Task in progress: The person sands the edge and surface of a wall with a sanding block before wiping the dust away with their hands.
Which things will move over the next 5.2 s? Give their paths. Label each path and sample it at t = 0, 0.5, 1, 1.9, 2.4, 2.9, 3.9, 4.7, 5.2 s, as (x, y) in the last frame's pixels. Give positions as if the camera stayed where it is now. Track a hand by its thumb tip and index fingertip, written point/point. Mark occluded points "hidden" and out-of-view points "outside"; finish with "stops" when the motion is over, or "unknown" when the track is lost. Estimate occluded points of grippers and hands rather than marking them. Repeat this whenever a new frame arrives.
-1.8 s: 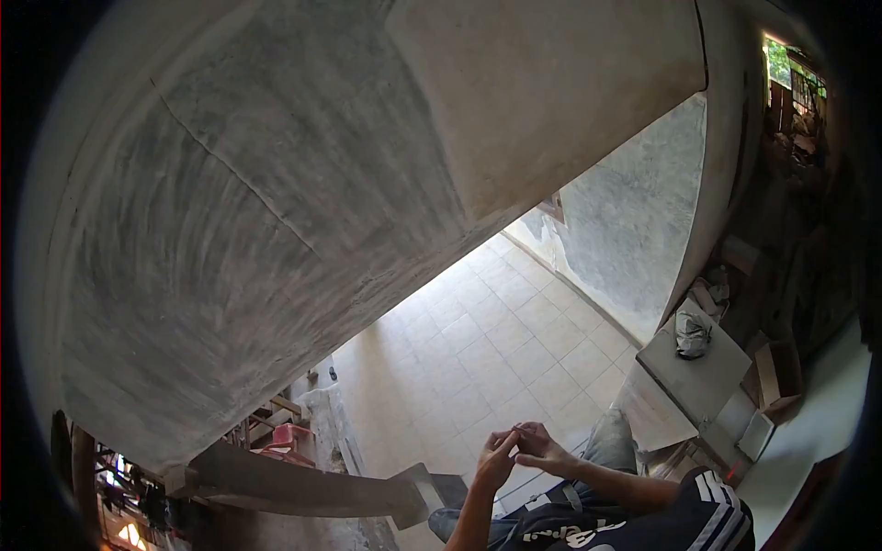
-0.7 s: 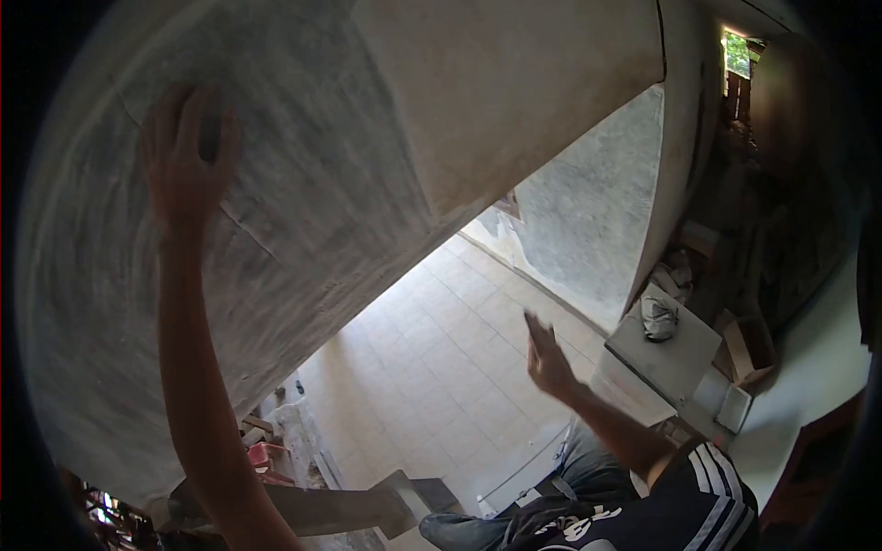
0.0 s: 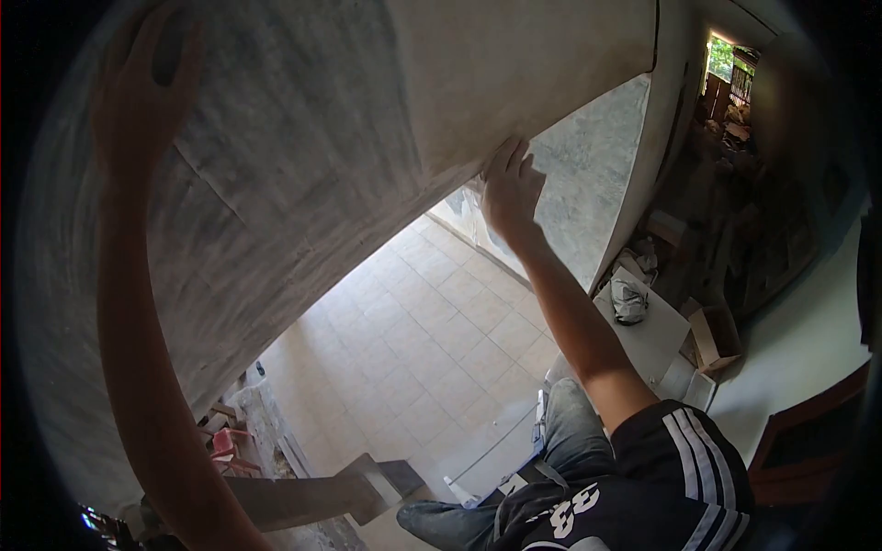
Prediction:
folded brown sandpaper: (518, 179) (511, 185) (507, 189) (479, 196) (514, 181) (516, 176) (507, 180) (498, 171) (500, 176)
left hand: (189, 33)/outside (198, 32)/(174, 17) (185, 34)/(166, 13) (196, 37)/(168, 22) (190, 29)/outside (194, 35)/(178, 6) (186, 32)/(173, 1) stops
right hand: (489, 173)/(514, 142) (481, 183)/(501, 148) (477, 188)/(496, 148) (470, 209)/(479, 161) (494, 186)/(505, 147) (488, 180)/(509, 138) (483, 175)/(508, 148) (483, 165)/(496, 140) (491, 152)/(514, 153)

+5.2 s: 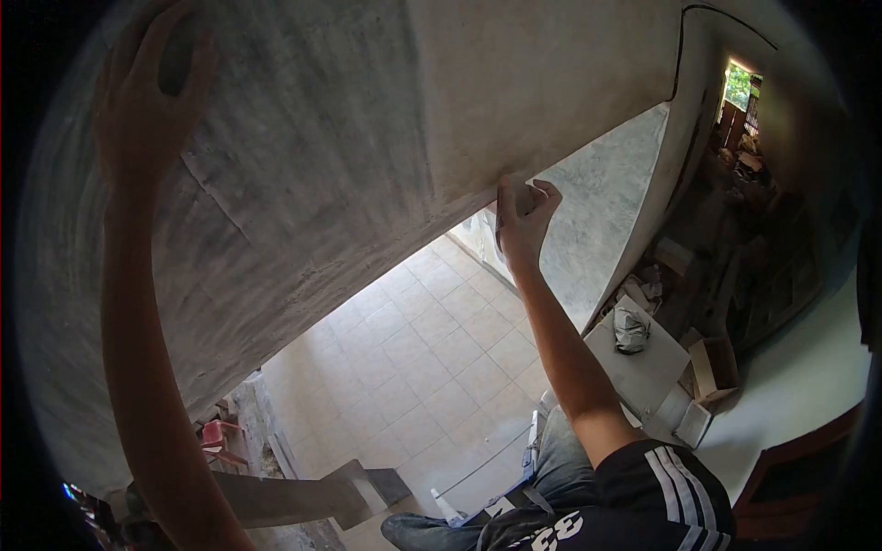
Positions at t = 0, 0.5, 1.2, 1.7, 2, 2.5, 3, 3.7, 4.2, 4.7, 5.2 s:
folded brown sandpaper: (514, 207) (512, 216) (497, 227) (493, 234) (497, 229) (527, 200) (507, 221) (516, 210) (486, 239) (501, 224) (477, 240)
left hand: (197, 33)/outside (195, 37)/(188, 1) (198, 40)/(188, 4) (199, 32)/outside (197, 36)/outside (186, 51)/(176, 15) (196, 50)/(183, 11) (204, 56)/(188, 19) (196, 46)/(163, 13) (171, 81)/(163, 42) (209, 52)/(189, 14)
right hand: (507, 182)/(530, 184) (510, 175)/(511, 197) (503, 179)/(514, 209) (483, 194)/(500, 220) (487, 191)/(501, 217) (525, 174)/(527, 196) (498, 182)/(514, 208) (514, 182)/(520, 205) (479, 196)/(493, 216) (497, 191)/(506, 220) (468, 208)/(488, 229)

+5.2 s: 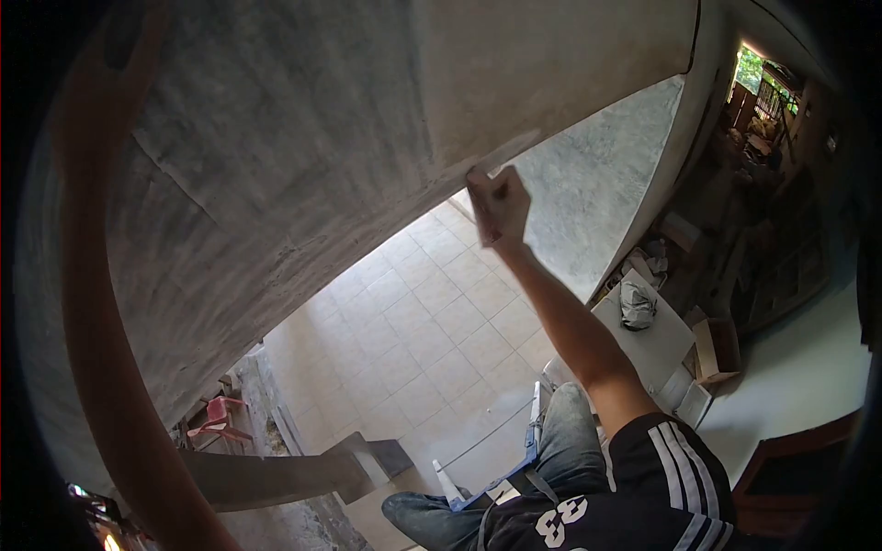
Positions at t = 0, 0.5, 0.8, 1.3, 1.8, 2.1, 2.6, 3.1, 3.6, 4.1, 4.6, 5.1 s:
folded brown sandpaper: (482, 209) (460, 230) (437, 249) (430, 269) (524, 194) (535, 173) (524, 176) (521, 178) (534, 167) (543, 158) (530, 166) (524, 176)
right hand: (472, 172)/(495, 197) (454, 182)/(466, 212) (416, 210)/(438, 234) (408, 244)/(432, 251) (520, 164)/(528, 171) (525, 141)/(531, 156) (531, 137)/(535, 154) (531, 131)/(536, 150) (539, 125)/(543, 141) (540, 125)/(543, 137) (534, 135)/(541, 146) (531, 132)/(533, 139)

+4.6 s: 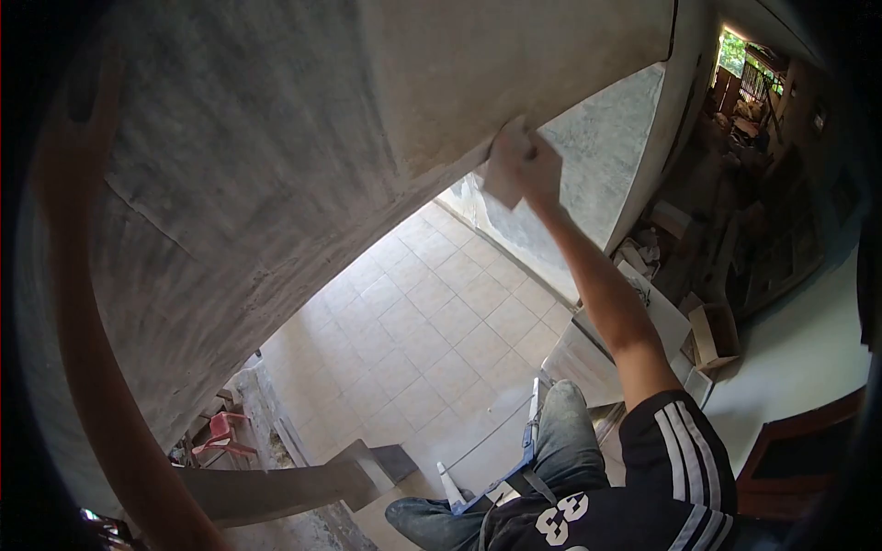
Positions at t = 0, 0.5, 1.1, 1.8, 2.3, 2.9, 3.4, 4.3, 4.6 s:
folded brown sandpaper: (504, 168) (497, 179) (498, 181) (512, 166) (498, 182) (508, 173) (511, 168) (495, 184) (497, 180)
right hand: (506, 136)/(515, 147) (502, 133)/(506, 140) (501, 142)/(509, 153) (516, 133)/(525, 151) (500, 141)/(508, 154) (515, 133)/(523, 151) (521, 124)/(515, 142) (503, 140)/(511, 155) (500, 139)/(507, 148)

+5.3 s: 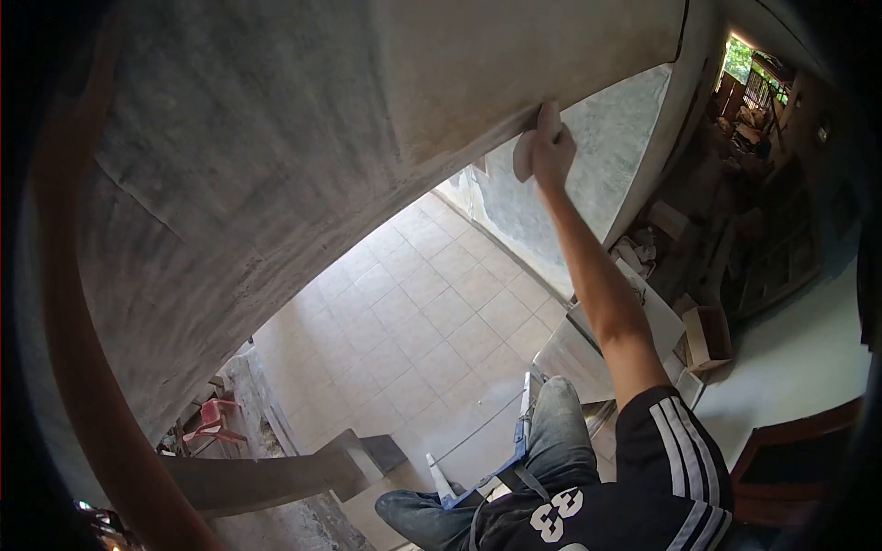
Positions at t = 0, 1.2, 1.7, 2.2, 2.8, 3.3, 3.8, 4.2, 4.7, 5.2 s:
folded brown sandpaper: (531, 149) (465, 199) (476, 184) (419, 223) (397, 237) (387, 245) (416, 224) (462, 190) (491, 170) (480, 180)
right hand: (540, 112)/(533, 131) (469, 155)/(473, 174) (482, 143)/(485, 161) (430, 183)/(435, 194) (405, 191)/(411, 214) (392, 201)/(397, 209) (424, 179)/(421, 197) (471, 148)/(464, 162) (496, 134)/(487, 154) (488, 140)/(495, 163)

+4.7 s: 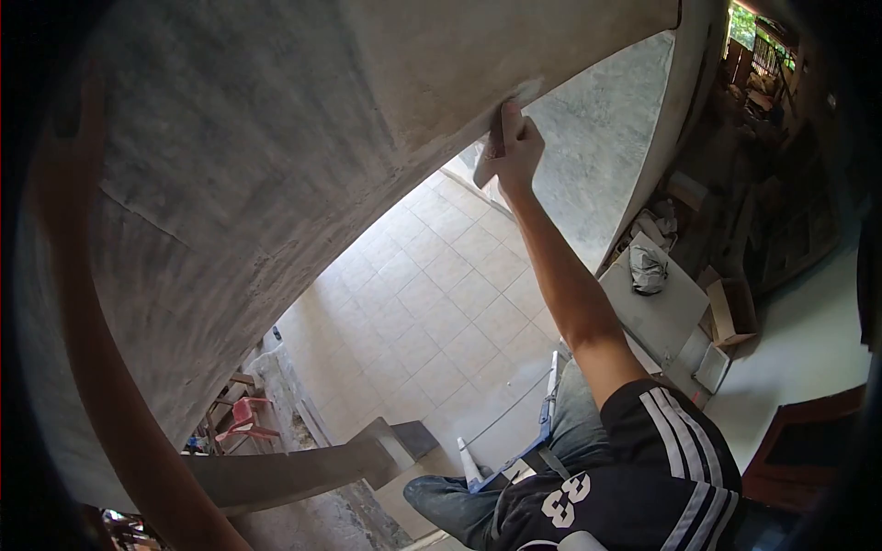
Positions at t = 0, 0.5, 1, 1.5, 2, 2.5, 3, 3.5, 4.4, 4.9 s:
folded brown sandpaper: (493, 149) (484, 160) (475, 170) (491, 152) (494, 149) (496, 149) (496, 150) (480, 165) (512, 143) (509, 151)
right hand: (494, 112)/(488, 134) (487, 119)/(497, 141) (475, 131)/(489, 151) (499, 109)/(497, 131) (498, 114)/(505, 133) (499, 113)/(505, 133) (500, 116)/(507, 128) (489, 122)/(490, 141) (512, 110)/(517, 125) (508, 110)/(510, 121)

